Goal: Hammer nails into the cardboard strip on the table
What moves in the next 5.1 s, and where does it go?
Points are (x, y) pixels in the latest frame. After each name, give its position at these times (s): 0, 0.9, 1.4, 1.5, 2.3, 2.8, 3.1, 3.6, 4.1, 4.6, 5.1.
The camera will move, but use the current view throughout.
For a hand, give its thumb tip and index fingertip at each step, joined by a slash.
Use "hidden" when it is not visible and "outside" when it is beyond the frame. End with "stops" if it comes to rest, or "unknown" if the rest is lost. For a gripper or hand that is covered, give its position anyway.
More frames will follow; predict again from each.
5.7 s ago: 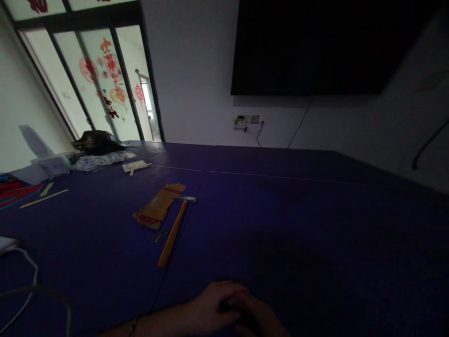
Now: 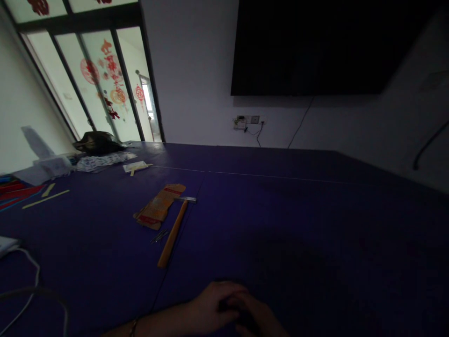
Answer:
wooden-handled hammer: (176, 227) (176, 227) (176, 227) (176, 227) (176, 227) (175, 227) (175, 226) (180, 219) (245, 255) (308, 270) (313, 273)
left hand: (239, 321)/(253, 302) (237, 321)/(253, 303) (235, 318)/(252, 302) (235, 317)/(251, 302) (203, 248)/(210, 238) (177, 234)/(176, 227) (174, 233)/(173, 229) (179, 228)/(177, 225) (240, 271)/(226, 263) (275, 315)/(285, 301) (269, 311)/(281, 315)
right hand: (240, 334)/(225, 306) (239, 335)/(224, 306) (240, 334)/(225, 306) (241, 332)/(225, 304) (240, 333)/(226, 293) (241, 331)/(226, 294) (240, 332)/(226, 294) (238, 332)/(227, 295) (262, 223)/(255, 219) (287, 222)/(288, 227) (291, 231)/(296, 236)

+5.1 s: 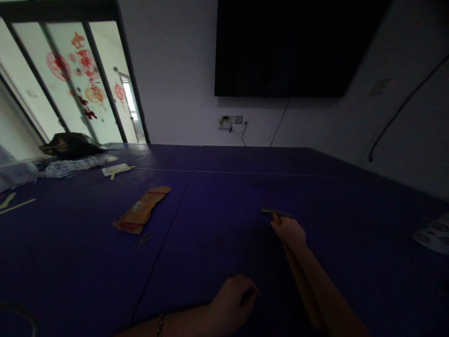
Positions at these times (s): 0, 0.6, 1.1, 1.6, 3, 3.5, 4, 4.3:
wooden-handled hammer: (290, 257) (298, 273) (294, 272) (293, 270) (288, 267) (287, 266) (295, 274) (295, 274)
brown cardboard strip with red stripes: (142, 210) (142, 210) (142, 210) (142, 210) (142, 208) (143, 208) (146, 179) (198, 180)
left hand: (251, 298)/(263, 299) (254, 300)/(263, 301) (256, 302)/(264, 301) (222, 233)/(226, 236) (136, 217)/(125, 215) (138, 216)/(127, 213) (144, 193)/(136, 192) (198, 208)/(193, 199)
right hand: (272, 222)/(276, 226) (278, 242)/(284, 250) (277, 243)/(284, 255) (277, 242)/(283, 254) (276, 243)/(282, 253) (276, 244)/(281, 252) (277, 240)/(285, 248) (250, 223)/(250, 215)

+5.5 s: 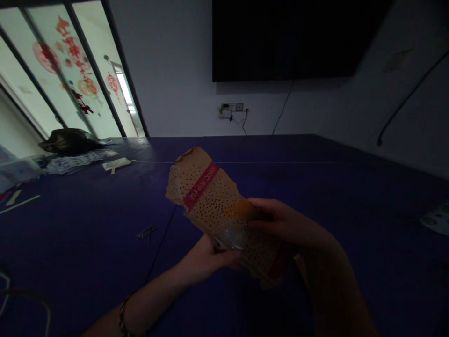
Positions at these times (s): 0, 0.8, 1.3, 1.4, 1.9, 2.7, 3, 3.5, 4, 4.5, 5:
brown cardboard strip with red stripes: (228, 215) (218, 213) (202, 204) (203, 205) (216, 230) (218, 240) stops
left hand: (243, 256)/(244, 238) (231, 239)/(238, 234) (217, 224)/(221, 220) (217, 224)/(221, 217) (229, 280)/(230, 271) (218, 263)/(224, 256) (220, 262)/(226, 253) (226, 268)/(226, 248) (156, 230)/(149, 224) (150, 238)/(149, 240) (149, 245)/(146, 250)
right hand: (248, 226)/(235, 217) (241, 214)/(232, 200) (249, 198)/(245, 186) (248, 198)/(243, 188) (246, 223)/(249, 218) (246, 237)/(253, 232) (248, 235)/(255, 227) (255, 230)/(256, 226) (257, 230)/(253, 228) (257, 231)/(254, 230) (256, 231)/(252, 232)

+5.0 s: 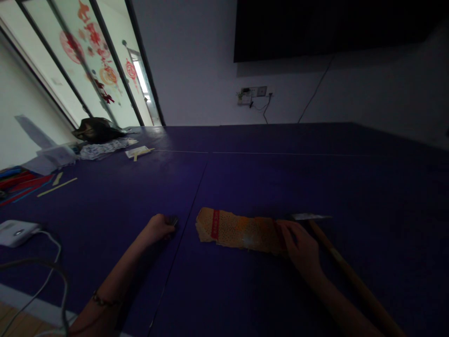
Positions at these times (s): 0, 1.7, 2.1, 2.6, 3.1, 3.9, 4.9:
bunch of metal nails: (171, 223) (186, 242) stops
left hand: (172, 230)/(169, 235) (187, 231)/(187, 224) (203, 232)/(199, 226) (262, 275)/(258, 266) (260, 236)/(262, 236) (265, 241)/(268, 243) (266, 244)/(268, 248)
right hand: (283, 227)/(276, 227) (282, 227)/(276, 227) (267, 243)/(260, 241) (252, 272)/(243, 279) (270, 246)/(261, 237) (267, 252)/(261, 238) (269, 250)/(267, 250)

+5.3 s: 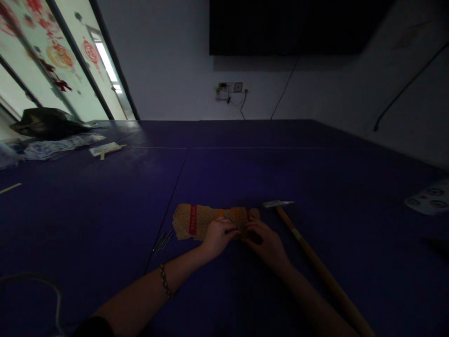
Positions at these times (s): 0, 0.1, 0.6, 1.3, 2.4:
right hand: (243, 238)/(243, 235) (244, 237)/(244, 235) (244, 238)/(244, 234) (244, 238)/(243, 236) (309, 259)/(307, 253)

